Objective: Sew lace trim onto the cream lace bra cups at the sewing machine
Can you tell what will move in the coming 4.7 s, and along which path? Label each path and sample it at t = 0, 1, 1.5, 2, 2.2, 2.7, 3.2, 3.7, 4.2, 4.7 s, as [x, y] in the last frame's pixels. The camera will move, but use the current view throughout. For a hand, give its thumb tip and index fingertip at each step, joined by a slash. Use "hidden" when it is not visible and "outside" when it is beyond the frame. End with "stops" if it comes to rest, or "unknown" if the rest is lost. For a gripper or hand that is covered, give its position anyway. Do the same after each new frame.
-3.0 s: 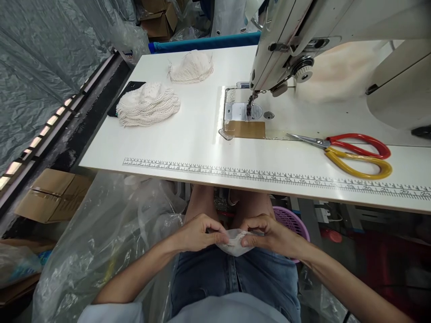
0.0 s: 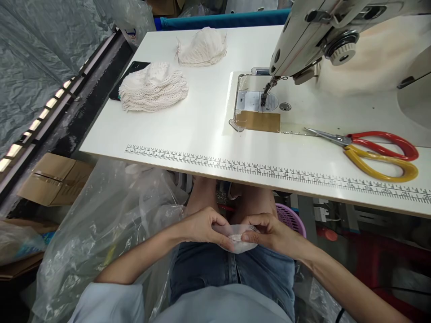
cream lace cup with sewn mesh lining: [236, 239] [233, 242] [234, 241] [220, 231] [210, 230] [204, 228] [206, 228] [199, 233] [170, 55] [199, 31]
left hand: [236, 251]/[236, 243] [236, 249]/[236, 240] [232, 246]/[229, 241] [215, 233]/[215, 232] [207, 230]/[210, 229] [200, 230]/[205, 228] [201, 233]/[207, 230] [187, 227]/[192, 223] [115, 51]/[142, 50] [186, 26]/[183, 10]
right hand: [241, 238]/[239, 241] [240, 242]/[242, 246] [243, 242]/[238, 242] [225, 230]/[230, 235] [214, 234]/[220, 234] [205, 228]/[214, 231] [209, 231]/[219, 231] [199, 218]/[214, 226] outside/[194, 18] unknown

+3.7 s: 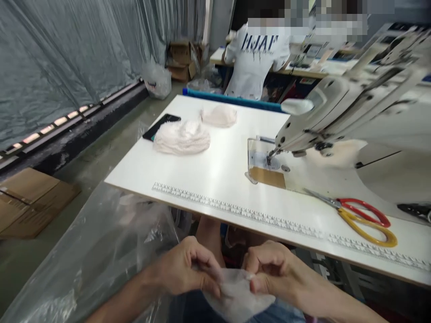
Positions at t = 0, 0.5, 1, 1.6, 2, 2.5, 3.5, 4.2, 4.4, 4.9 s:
cream lace cup with sewn mesh lining: [237, 294] [220, 131] [222, 105] [221, 112] stops
left hand: [224, 286]/[225, 280] [196, 129]/[204, 125] [213, 100]/[213, 91] [200, 130]/[203, 127] [199, 130]/[203, 131] [194, 115]/[196, 117] [194, 124]/[194, 131] [200, 134]/[200, 136] [198, 128]/[194, 134] [196, 110]/[186, 119]
right hand: [246, 276]/[254, 286] [232, 99]/[234, 109] unknown

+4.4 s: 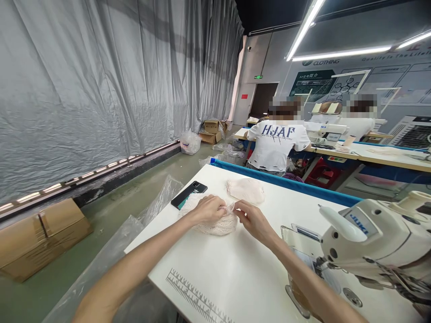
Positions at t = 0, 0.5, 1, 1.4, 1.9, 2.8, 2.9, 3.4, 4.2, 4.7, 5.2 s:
cream lace cup piece: hidden [213, 210] [215, 231] [253, 300] [258, 295] [290, 298] [289, 299] [278, 288] [287, 299] stops
cream lace cup piece: hidden [225, 208] outside outside outside outside outside outside stops
left hand: [224, 211]/[220, 217] [225, 196]/[215, 203] [214, 224]/[213, 218] outside/[297, 322] outside outside outside outside outside unknown
right hand: [237, 210]/[234, 214] [233, 201]/[228, 204] unknown

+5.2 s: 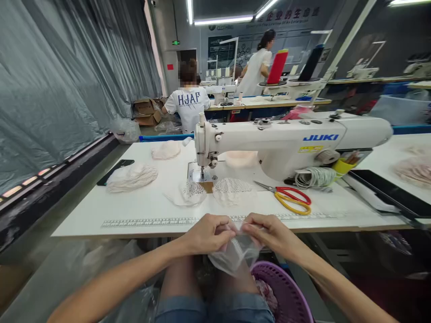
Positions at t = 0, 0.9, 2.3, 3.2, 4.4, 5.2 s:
cream lace cup piece: [232, 190] [232, 192] [246, 187] stops
sheer mesh lining piece: [235, 250] [234, 196] [252, 199] hidden [259, 189] [259, 189]
sheer mesh lining piece: hidden hidden [242, 164] [297, 199] [223, 255] [180, 243]
left hand: [234, 234]/[239, 237] [222, 183]/[225, 174] [236, 181]/[241, 181] [273, 179]/[283, 195] [220, 256]/[220, 254] [188, 208]/[188, 212]
right hand: [240, 226]/[241, 233] [244, 179]/[245, 185] [240, 154]/[240, 150] [320, 182]/[315, 182] [228, 233]/[232, 241] unknown

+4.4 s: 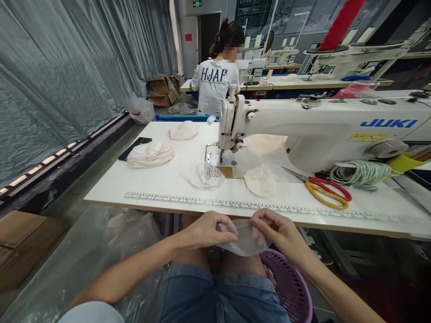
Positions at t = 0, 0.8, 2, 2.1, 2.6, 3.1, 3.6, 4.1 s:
cream lace cup piece: [206, 177] [206, 177] [224, 177] [226, 177] [222, 183] [221, 184] [223, 180] [222, 172]
sheer mesh lining piece: [243, 239] [201, 222] [229, 185] [231, 185] [224, 190] [223, 191] [224, 186] [223, 177]
left hand: [240, 239]/[239, 237] [211, 189]/[209, 193] [223, 168]/[220, 175] [223, 168]/[221, 174] [217, 170]/[220, 170] [215, 171]/[220, 167] [225, 173]/[220, 174] [223, 167]/[218, 165]

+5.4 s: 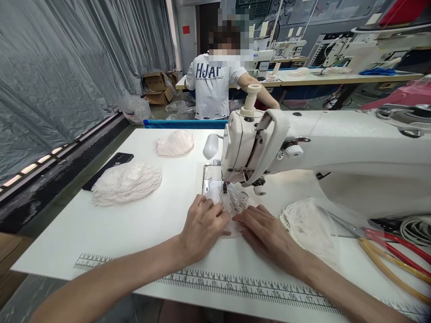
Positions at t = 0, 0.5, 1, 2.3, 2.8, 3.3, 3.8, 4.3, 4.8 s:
cream lace cup piece: [232, 205] [227, 206] [227, 206] [222, 188] [223, 187] [221, 184] [218, 178] [201, 238] [203, 318]
sheer mesh lining piece: [233, 224] [231, 223] [231, 224] [228, 199] [229, 196] [229, 193] [223, 187] [203, 261] outside
left hand: [231, 224]/[225, 219] [226, 225]/[229, 233] [224, 228]/[224, 239] [221, 204]/[226, 201] [224, 206]/[229, 206] [225, 204]/[228, 205] [223, 198]/[222, 192] [208, 218]/[208, 213] [203, 302]/[196, 284]
right hand: [243, 223]/[236, 225] [248, 233]/[240, 241] [244, 237]/[241, 245] [233, 207]/[231, 193] [237, 217]/[233, 204] [239, 214]/[233, 201] [238, 209]/[233, 199] [223, 226]/[229, 212] [210, 297]/[220, 298]

